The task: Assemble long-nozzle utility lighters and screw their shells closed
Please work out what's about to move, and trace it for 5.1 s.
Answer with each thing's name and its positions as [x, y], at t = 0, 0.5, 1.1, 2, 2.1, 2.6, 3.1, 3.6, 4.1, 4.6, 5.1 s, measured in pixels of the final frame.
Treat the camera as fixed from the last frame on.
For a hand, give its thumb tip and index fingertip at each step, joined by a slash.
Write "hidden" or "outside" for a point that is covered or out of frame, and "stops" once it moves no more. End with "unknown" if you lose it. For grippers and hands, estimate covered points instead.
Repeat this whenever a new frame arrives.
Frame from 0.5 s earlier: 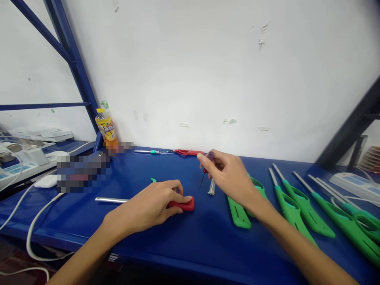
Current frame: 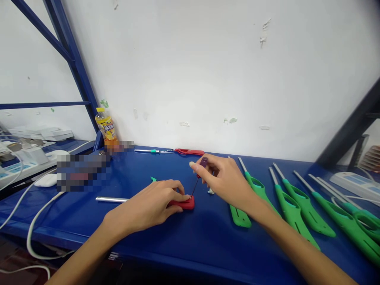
small purple-handled screwdriver: [199, 173] [199, 173] [196, 178] [194, 177] [195, 174] [194, 174] [193, 176] [193, 175] [193, 175] [196, 179] [192, 176]
right hand: [190, 165]/[198, 177] [189, 167]/[197, 177] [188, 174]/[192, 187] [183, 174]/[192, 185] [184, 169]/[193, 180] [191, 167]/[182, 155] [193, 168]/[178, 158] [187, 170]/[178, 161] [193, 166]/[180, 155] [192, 168]/[189, 168] [195, 164]/[184, 160]

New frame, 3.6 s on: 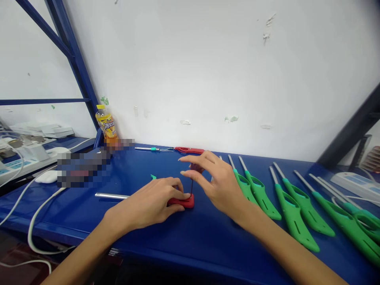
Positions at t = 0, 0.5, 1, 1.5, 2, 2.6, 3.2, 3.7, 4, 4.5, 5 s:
right hand: [187, 168]/[178, 159] [193, 164]/[180, 153] [192, 166]/[189, 165] [195, 162]/[184, 158] [189, 168]/[185, 168] [194, 162]/[180, 159] [192, 167]/[182, 163] [192, 167]/[178, 153] [194, 163]/[180, 152] [193, 165]/[182, 156] [192, 166]/[182, 154]

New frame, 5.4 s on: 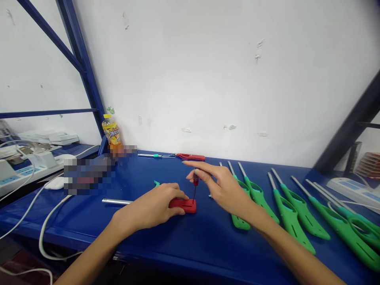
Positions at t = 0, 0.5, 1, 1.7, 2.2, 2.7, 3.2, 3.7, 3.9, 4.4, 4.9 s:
red long-nozzle lighter: [172, 205] [170, 205] [166, 190] [182, 167] [187, 168] [189, 178] [192, 181] [191, 184] [192, 185] [198, 182] [211, 170]
small purple-handled screwdriver: [196, 181] [203, 169] [194, 186] hidden hidden hidden hidden hidden hidden hidden [187, 188]
left hand: [184, 210]/[190, 202] [173, 207]/[182, 203] [156, 192]/[177, 188] [174, 180]/[185, 161] [201, 209]/[185, 162] [203, 214]/[193, 179] [208, 222]/[197, 185] [203, 236]/[196, 188] [204, 241]/[198, 186] [201, 228]/[198, 173] [198, 207]/[203, 181]
right hand: [195, 171]/[183, 166] [200, 164]/[198, 164] [198, 192]/[188, 193] [174, 201]/[174, 202] [183, 185]/[177, 198] [190, 190]/[198, 215] [193, 196]/[210, 227] [195, 203]/[206, 230] [198, 210]/[200, 232] [195, 163]/[193, 191] [202, 160]/[199, 167]

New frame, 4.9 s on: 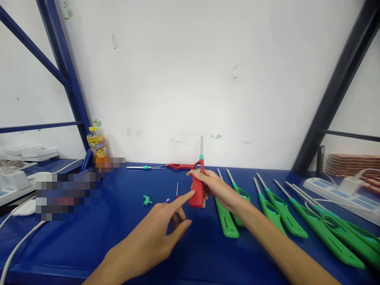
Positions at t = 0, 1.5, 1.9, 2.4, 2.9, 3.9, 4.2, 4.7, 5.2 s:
red long-nozzle lighter: [199, 180] [210, 201] stops
red lighter shell half: [181, 167] [181, 166] [180, 195] [173, 243] [173, 243] [173, 241] [186, 244] [184, 251] [186, 252]
red lighter shell half: [181, 165] [182, 164] [182, 192] [177, 207] [163, 180] [162, 184] stops
metal nozzle with green collar and wires: [146, 168] [146, 168] [146, 168] [146, 168] [146, 168] [137, 165] [122, 221] [141, 234] [139, 238]
left hand: [188, 219]/[193, 192] [177, 168]/[177, 163] [165, 190]/[172, 181] [161, 211]/[168, 206] [156, 182]/[156, 178] [143, 168]/[146, 165] [130, 219]/[149, 212] [143, 241]/[157, 231] [144, 244]/[161, 235]
right hand: [191, 170]/[189, 177] [205, 190]/[210, 190] [205, 178]/[214, 184] [203, 178]/[211, 187] [200, 179]/[208, 189] [180, 233]/[180, 214] [193, 251]/[187, 241] [193, 257]/[192, 238] [196, 257]/[195, 236]

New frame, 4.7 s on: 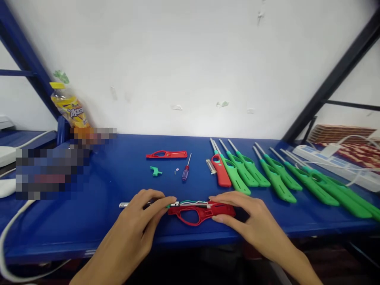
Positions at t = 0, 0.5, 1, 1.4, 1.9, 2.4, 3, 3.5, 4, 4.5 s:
metal nozzle with green collar and wires: [166, 205] [163, 209] [161, 211] [160, 211] [160, 210] [158, 210] [159, 210] [159, 210] [157, 210] [160, 209]
left hand: [164, 210]/[176, 200] [165, 213]/[181, 203] [163, 212]/[174, 217] [161, 213]/[178, 210] [159, 216]/[183, 208] [157, 215]/[179, 212] [156, 215]/[178, 207] [157, 213]/[178, 204] [140, 191]/[165, 180] [150, 169]/[158, 172]
right hand: [214, 216]/[210, 201] [216, 216]/[211, 199] [215, 217]/[211, 205] [216, 216]/[211, 204] [216, 216]/[208, 199] [216, 217]/[210, 206] [202, 193]/[198, 198] [213, 203]/[205, 206] [211, 216]/[208, 211] [212, 210]/[209, 211]

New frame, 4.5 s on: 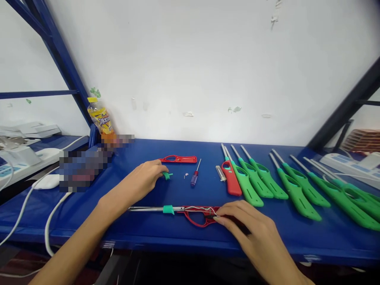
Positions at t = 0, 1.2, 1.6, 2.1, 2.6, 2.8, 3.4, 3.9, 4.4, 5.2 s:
metal nozzle with green collar and wires: [169, 210] [171, 208] [172, 208] [172, 208] [173, 208] [173, 207] [175, 206] [175, 206] [176, 205] [178, 206]
green plastic trigger: [167, 175] [203, 222] [204, 216] [203, 214] [204, 213] [205, 213] [207, 211] stops
left hand: [161, 172]/[169, 175] [183, 221]/[202, 220] [179, 214]/[202, 211] [183, 209]/[201, 207] [185, 207]/[198, 210] [183, 208]/[202, 208] [187, 206]/[203, 205] [186, 207]/[205, 205] [187, 206]/[203, 206] [188, 207]/[206, 207]

